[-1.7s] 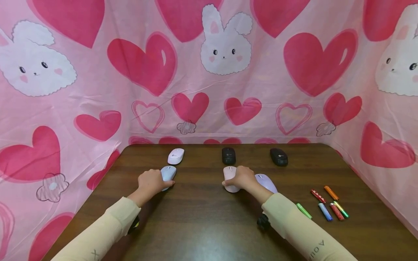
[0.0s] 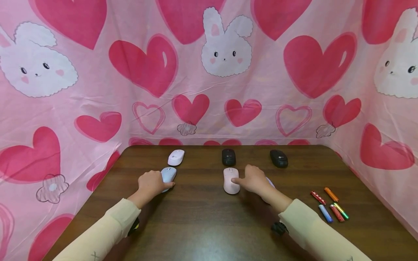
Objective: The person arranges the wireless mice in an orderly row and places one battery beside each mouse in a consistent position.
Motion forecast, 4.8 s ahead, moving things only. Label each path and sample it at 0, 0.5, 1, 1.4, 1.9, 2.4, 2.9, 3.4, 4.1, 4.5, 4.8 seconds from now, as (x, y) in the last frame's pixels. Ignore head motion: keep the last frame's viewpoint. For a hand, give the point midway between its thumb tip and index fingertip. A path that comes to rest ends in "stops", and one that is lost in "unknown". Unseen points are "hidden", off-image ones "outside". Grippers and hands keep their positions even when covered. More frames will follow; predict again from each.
purple wireless mouse: (268, 187) (268, 187) (268, 187) (264, 189) (264, 189) (265, 189) (266, 187) (277, 181) (288, 182) stops
right hand: (239, 181) (252, 181) (264, 187) (266, 193) (267, 197) (268, 198) (269, 197) (281, 188) (291, 186) stops

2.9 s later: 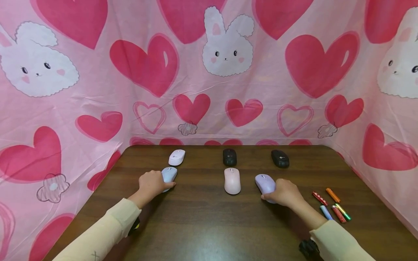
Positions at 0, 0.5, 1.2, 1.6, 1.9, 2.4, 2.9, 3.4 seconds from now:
purple wireless mouse: (267, 188) (278, 181) (289, 182) stops
right hand: (271, 197) (282, 189) (292, 187) stops

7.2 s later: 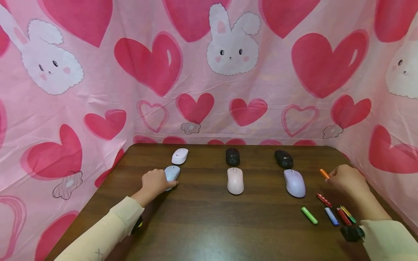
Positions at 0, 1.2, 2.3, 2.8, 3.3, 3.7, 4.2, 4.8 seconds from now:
orange battery: (326, 175) (250, 152) (204, 155) (200, 159) (198, 159) (196, 158) (193, 158) (193, 157)
right hand: (332, 183) (255, 156) (207, 158) (203, 162) (202, 162) (199, 161) (196, 161) (195, 160)

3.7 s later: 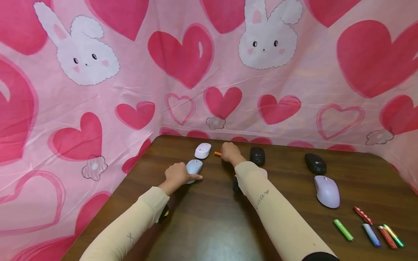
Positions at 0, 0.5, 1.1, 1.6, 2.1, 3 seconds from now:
right hand: (223, 158) (220, 157) (219, 156) (229, 143) (251, 136) (311, 158)

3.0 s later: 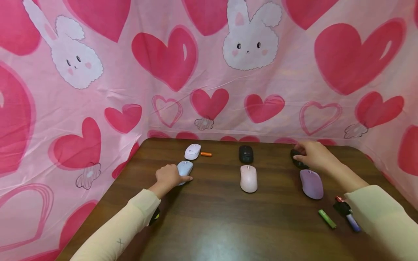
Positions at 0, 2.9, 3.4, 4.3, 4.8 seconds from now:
red battery with white pattern: (343, 203) (347, 200) (343, 193) (335, 180) (318, 165)
right hand: (296, 155) (349, 204) unknown

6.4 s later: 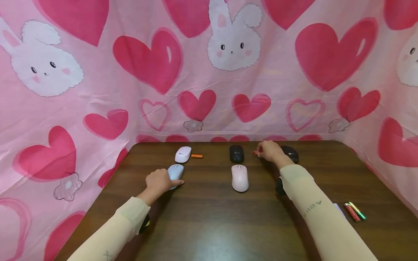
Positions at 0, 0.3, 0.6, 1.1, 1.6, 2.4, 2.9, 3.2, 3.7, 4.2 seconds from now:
right hand: (259, 155) (256, 156) (254, 156) (252, 156) (252, 156) (253, 156) (254, 155) (257, 153) (270, 144) (289, 148)

